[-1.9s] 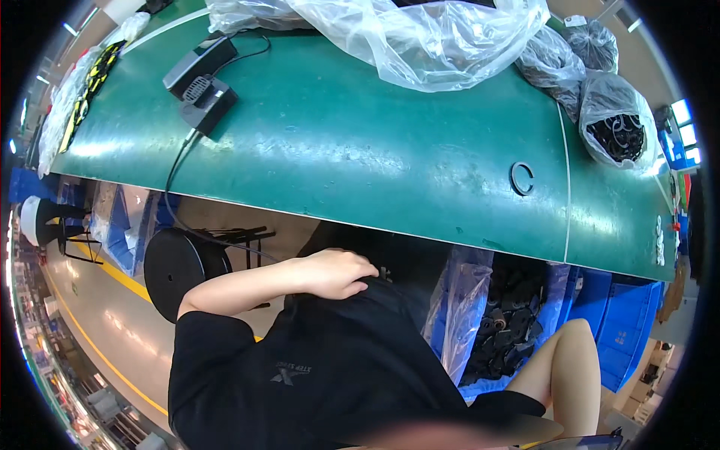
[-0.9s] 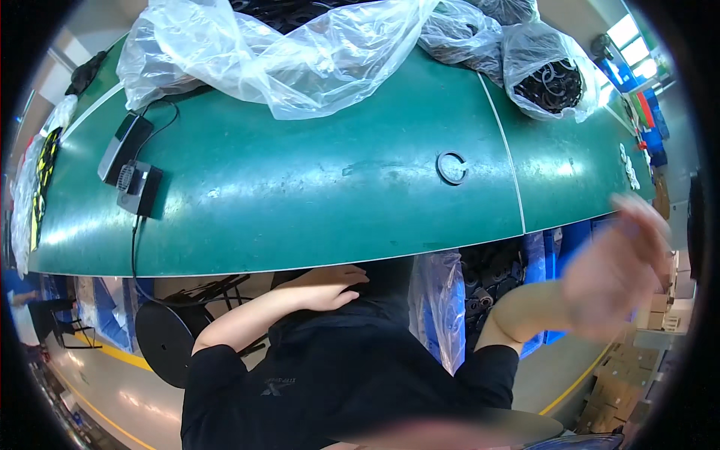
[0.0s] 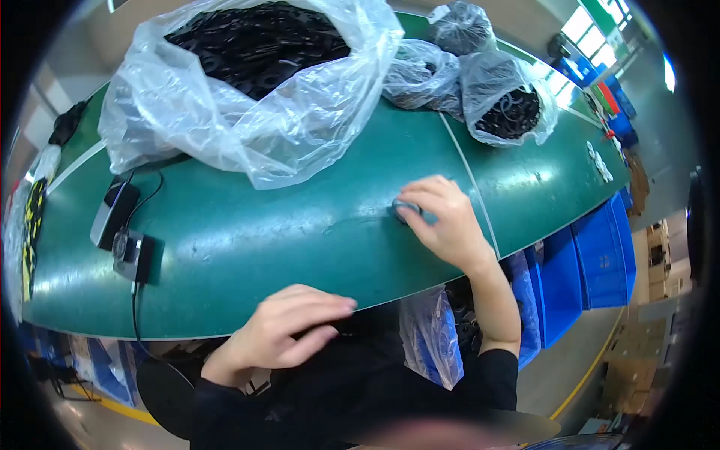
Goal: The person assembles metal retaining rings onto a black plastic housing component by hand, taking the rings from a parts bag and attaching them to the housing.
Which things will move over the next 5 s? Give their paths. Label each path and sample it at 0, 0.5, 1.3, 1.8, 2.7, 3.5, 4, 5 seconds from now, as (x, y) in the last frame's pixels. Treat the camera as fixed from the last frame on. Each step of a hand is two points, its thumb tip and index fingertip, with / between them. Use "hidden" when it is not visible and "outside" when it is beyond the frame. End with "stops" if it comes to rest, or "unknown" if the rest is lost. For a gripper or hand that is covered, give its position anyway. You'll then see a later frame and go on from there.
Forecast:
black plastic housing plate: hidden hidden hidden hidden hidden (304, 32) (272, 50) (293, 93)
left hand: (332, 327)/(347, 308) (318, 311)/(322, 292) (331, 313)/(336, 296) (333, 316)/(337, 296) (332, 318)/(337, 303) (330, 317)/(336, 302) (323, 311)/(329, 298) (275, 284)/(264, 235)
right hand: (408, 210)/(408, 199) (380, 100)/(387, 94) (404, 77)/(407, 70) (306, 32)/(311, 25) (305, 6)/(309, 16) (293, 35)/(303, 24) (273, 50)/(278, 46) (313, 74)/(309, 37)

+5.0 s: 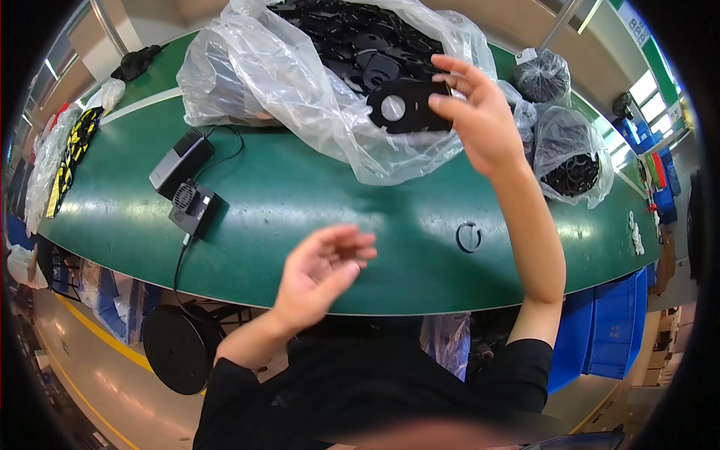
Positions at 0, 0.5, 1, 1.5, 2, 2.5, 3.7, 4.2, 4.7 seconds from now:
black plastic housing plate: (411, 107) (409, 257) (398, 235) (391, 242) (392, 247) (393, 248) (394, 246) (395, 245) (396, 234)
black round insert ring: hidden hidden hidden hidden hidden hidden (495, 115) (497, 121) (441, 181)
small clear bag of insert rings: (520, 116) (520, 116) (520, 116) (511, 121) (513, 127) (499, 133) stops
left hand: (352, 269)/(354, 224) (382, 235)/(393, 227) (387, 207)/(390, 209) (380, 216)/(380, 215) (383, 220)/(386, 219) (385, 222)/(385, 218) (388, 222)/(388, 220) (388, 222)/(390, 218) (384, 213)/(392, 212)
right hand: (435, 97)/(434, 61) (407, 298)/(406, 293) (506, 139)/(508, 129) (478, 132)/(484, 133) (477, 138)/(478, 138) (494, 122)/(492, 117) (491, 116)/(503, 119) (498, 121)/(502, 121) (461, 185)/(454, 187)

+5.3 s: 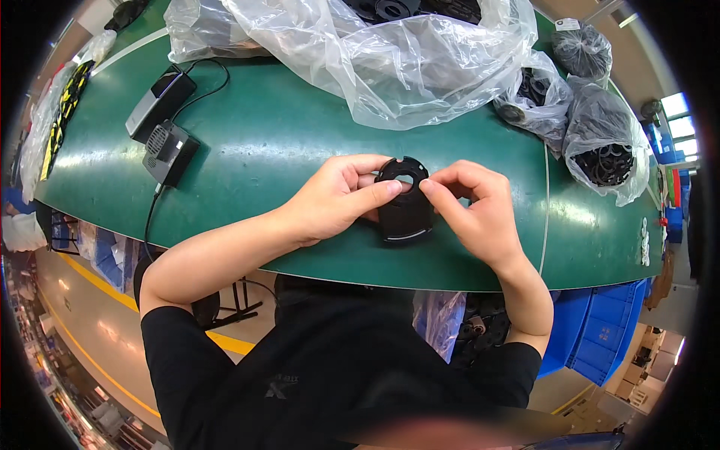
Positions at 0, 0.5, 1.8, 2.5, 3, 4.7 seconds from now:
black C-shaped retaining ring: hidden hidden (445, 176) (404, 180) (410, 200) (405, 191)
black plastic housing plate: (404, 202) (405, 208) (399, 198) (403, 205) (405, 222) (402, 207)
black round insert ring: (403, 180) (408, 186) (400, 175) (407, 183) (411, 202) (406, 192)
left hand: (400, 186)/(415, 174) (399, 189)/(410, 185) (388, 172)/(404, 169) (396, 186)/(409, 171) (402, 203)/(414, 191) (395, 215)/(405, 185)
right hand: (427, 189)/(427, 182) (432, 185)/(429, 171) (444, 198)/(460, 139) (412, 208)/(416, 159) (417, 191)/(413, 179) (420, 211)/(428, 199)

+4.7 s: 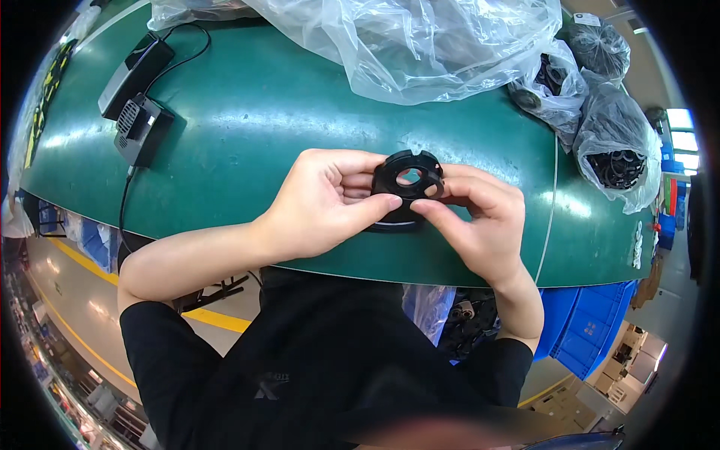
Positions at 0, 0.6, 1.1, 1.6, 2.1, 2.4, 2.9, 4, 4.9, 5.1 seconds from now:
black C-shaped retaining ring: (408, 178) (409, 182) (413, 183) (392, 192) (407, 197) (413, 188) (421, 187) (447, 236) hidden hidden
black plastic housing plate: (403, 195) (404, 196) (407, 203) (388, 220) (405, 225) (413, 210) (419, 211) (432, 252) (464, 301) (463, 302)
black round insert ring: (408, 178) (409, 182) (413, 185) (409, 195) (404, 204) (414, 190) (421, 189) (447, 238) hidden hidden
left hand: (395, 204)/(407, 169) (391, 206)/(406, 174) (393, 204)/(415, 162) (395, 197)/(409, 186) (400, 191)/(414, 179) (401, 193)/(415, 172) (406, 191)/(423, 170) (394, 183)/(414, 176) (341, 144)/(366, 129) (338, 146)/(364, 126)
right hand: (422, 201)/(433, 187) (422, 202)/(466, 137) (438, 188)/(432, 170) (418, 203)/(413, 192) (425, 188)/(416, 184) (437, 183)/(435, 161) (440, 182)/(445, 142) (467, 254)/(463, 228) (470, 311)/(471, 309) (466, 312)/(473, 314)

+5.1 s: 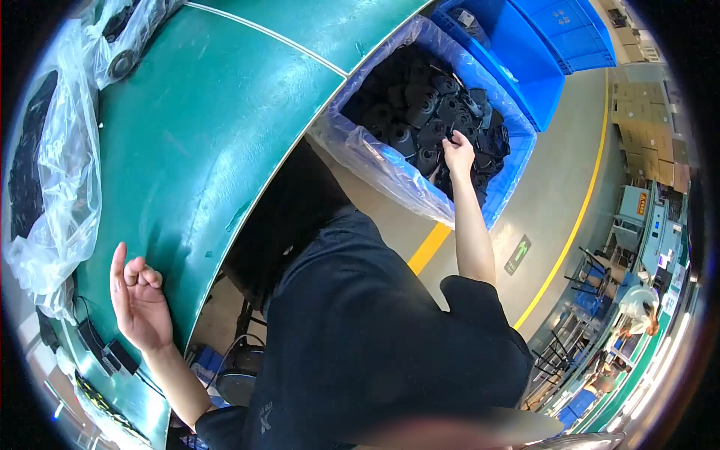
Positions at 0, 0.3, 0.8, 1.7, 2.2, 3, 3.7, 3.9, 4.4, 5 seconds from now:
black plastic housing plate: (432, 134) (435, 132) (444, 155) hidden hidden hidden hidden hidden hidden hidden
black plastic housing plate: hidden hidden hidden hidden hidden hidden hidden (126, 296) (151, 261) (149, 260)
left hand: (115, 284)/(120, 242) (118, 282)/(122, 243) (125, 288)/(126, 249) (143, 288)/(136, 252) (147, 279)/(141, 243) (151, 269)/(149, 236) (126, 273)/(128, 241) (101, 283)/(120, 248) (132, 261)/(132, 250) (127, 261)/(137, 238)
right hand: (444, 138)/(454, 130) (424, 136)/(451, 123) (450, 156)/(464, 144) (444, 123)/(454, 117) (196, 14)/outside (41, 111)/(39, 108) unknown

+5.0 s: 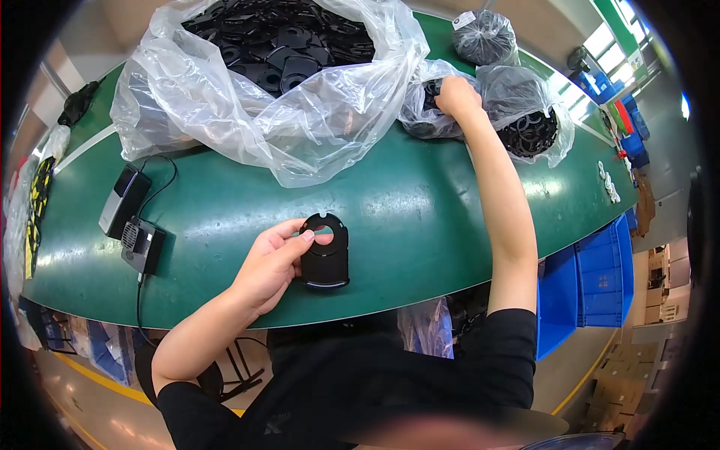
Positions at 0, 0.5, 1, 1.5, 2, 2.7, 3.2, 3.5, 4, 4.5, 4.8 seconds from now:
black plastic housing plate: (324, 251) (331, 234) (330, 250) (334, 262) (332, 264) (333, 266) stops
black round insert ring: hidden (374, 169) (325, 227) (331, 242) (329, 244) (331, 248) stops
tangled bunch of black retaining rings: hidden hidden hidden (532, 128) (516, 141) (533, 146) (550, 144) (566, 141) (490, 163) (446, 190) (452, 190)
left hand: (310, 231)/(325, 226) (310, 223)/(323, 203) (317, 236)/(321, 216) (323, 249)/(328, 230) (322, 250)/(326, 231) (322, 254)/(329, 235) stops
right hand: (444, 97)/(447, 90) (395, 158)/(389, 166) (358, 216)/(366, 202) (522, 136)/(527, 131) (502, 146)/(504, 139) (548, 151)/(551, 143) (584, 148)/(588, 139) (604, 148)/(608, 140) (535, 159)/(538, 143) (458, 195)/(455, 185) (452, 221)/(454, 205)

